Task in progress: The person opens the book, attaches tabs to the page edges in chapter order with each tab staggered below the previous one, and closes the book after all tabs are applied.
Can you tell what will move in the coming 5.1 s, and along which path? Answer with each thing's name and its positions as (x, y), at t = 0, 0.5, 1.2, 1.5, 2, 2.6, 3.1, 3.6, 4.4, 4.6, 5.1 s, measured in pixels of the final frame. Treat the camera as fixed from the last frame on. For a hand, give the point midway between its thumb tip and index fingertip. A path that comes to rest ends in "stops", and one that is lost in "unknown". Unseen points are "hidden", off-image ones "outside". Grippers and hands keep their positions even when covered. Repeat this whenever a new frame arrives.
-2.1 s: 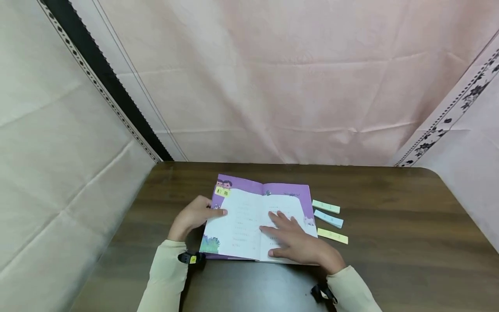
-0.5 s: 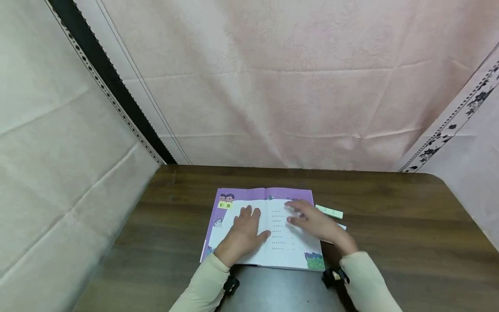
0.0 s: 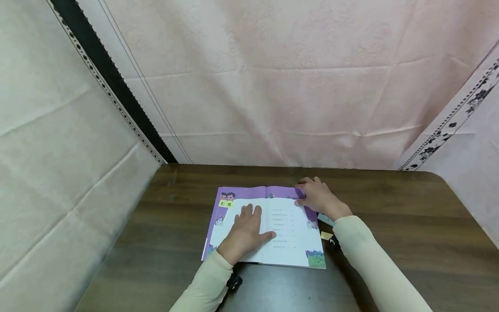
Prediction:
right hand: (293, 194) (308, 178) (280, 207) (261, 227) (260, 243) (260, 243) (262, 238) (263, 236) (294, 192) stops

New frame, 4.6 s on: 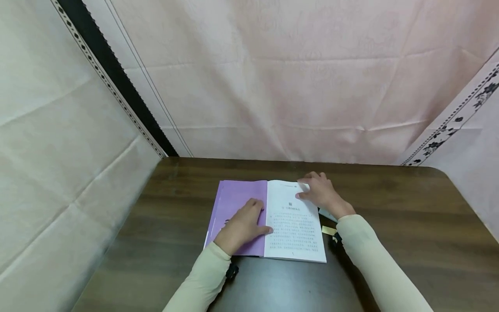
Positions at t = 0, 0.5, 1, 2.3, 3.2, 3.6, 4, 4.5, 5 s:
green sticky tab pad: hidden hidden (327, 204) (284, 228) stops
left hand: (266, 219) (267, 217) (266, 220) (265, 218) (270, 229) (271, 230) (273, 226) stops
right hand: (295, 188) (298, 187) (323, 199) (282, 229) (288, 228) stops

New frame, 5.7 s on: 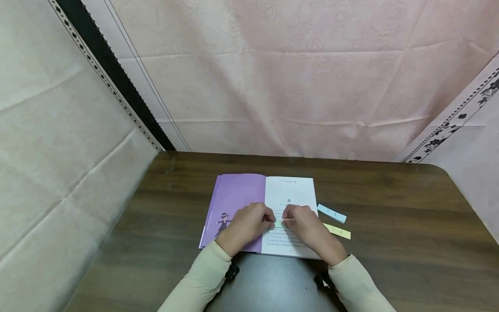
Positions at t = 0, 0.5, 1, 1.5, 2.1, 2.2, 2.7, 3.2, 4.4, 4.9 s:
single green sticky tab: hidden hidden hidden hidden (289, 218) (296, 216) (320, 193) stops
right hand: (282, 223) (278, 225) (278, 225) (279, 224) (283, 224) (290, 220) (312, 194) stops

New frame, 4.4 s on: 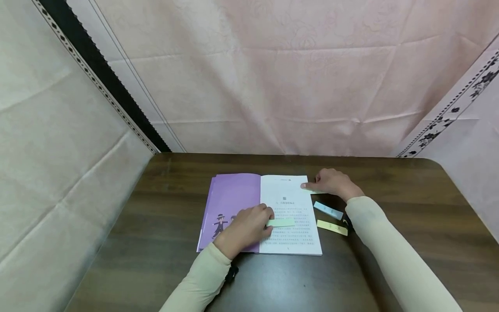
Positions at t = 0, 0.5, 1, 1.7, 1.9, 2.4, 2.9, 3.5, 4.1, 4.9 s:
green sticky tab pad: (281, 223) (280, 225) (278, 225) (280, 225) (281, 224) (288, 220) (332, 196) (350, 201) stops
right hand: (310, 191) (311, 193) (309, 190) (283, 227) (283, 226) (290, 222) (328, 198) (350, 203) (322, 213) (324, 227)

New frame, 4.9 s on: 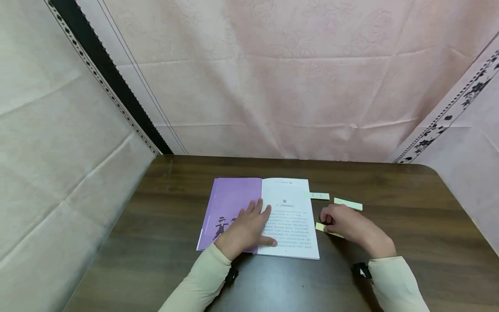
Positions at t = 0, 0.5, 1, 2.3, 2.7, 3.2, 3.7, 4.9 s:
single green sticky tab: (318, 196) (318, 196) hidden (301, 177) (258, 157) (211, 175) (208, 187) (210, 189)
yellow sticky tab pad: (331, 230) (343, 229) stops
right hand: (323, 229) (333, 222) (297, 186) (299, 180) (272, 201) (256, 229) (257, 233) (257, 236)

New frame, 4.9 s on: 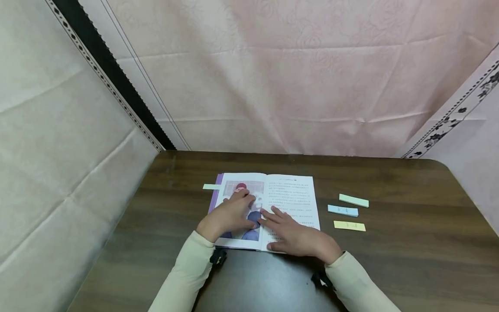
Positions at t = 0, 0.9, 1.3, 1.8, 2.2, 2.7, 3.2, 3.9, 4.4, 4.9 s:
right hand: (260, 234) (298, 191) (298, 183) (296, 185) (302, 172) (299, 195) (302, 186) (267, 210) (264, 218) (263, 229)

